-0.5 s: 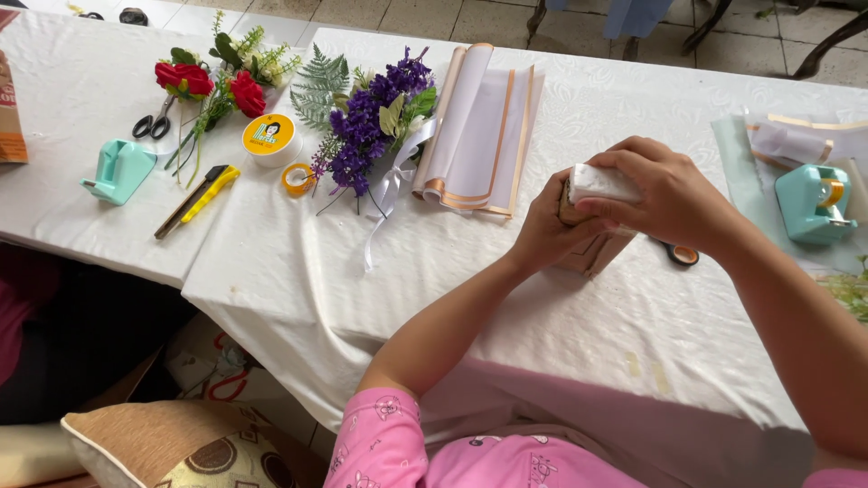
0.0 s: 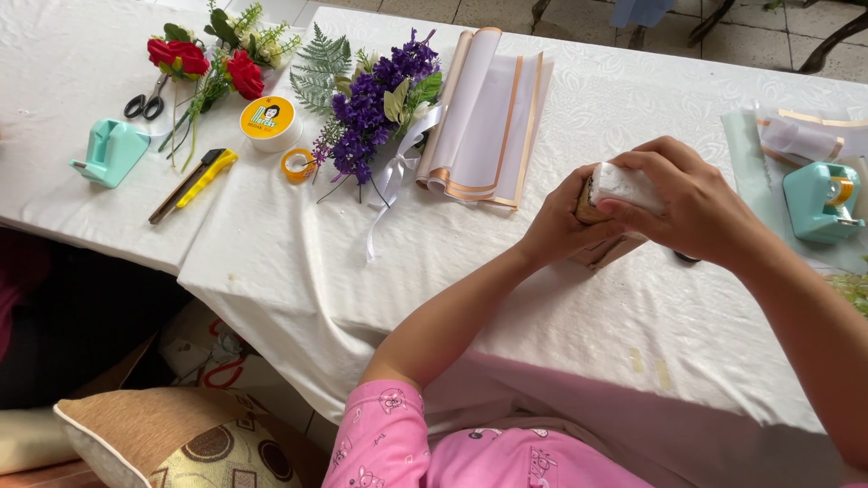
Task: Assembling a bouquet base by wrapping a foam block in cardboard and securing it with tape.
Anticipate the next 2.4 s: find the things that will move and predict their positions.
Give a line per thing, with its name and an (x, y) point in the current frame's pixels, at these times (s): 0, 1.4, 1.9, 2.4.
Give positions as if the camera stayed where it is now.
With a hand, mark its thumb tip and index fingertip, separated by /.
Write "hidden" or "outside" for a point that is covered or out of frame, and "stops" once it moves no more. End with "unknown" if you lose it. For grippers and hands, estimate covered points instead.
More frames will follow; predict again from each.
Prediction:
right hand: (607, 209)/(614, 162) (623, 212)/(601, 169) (753, 119)/(782, 84) (695, 117)/(682, 35)

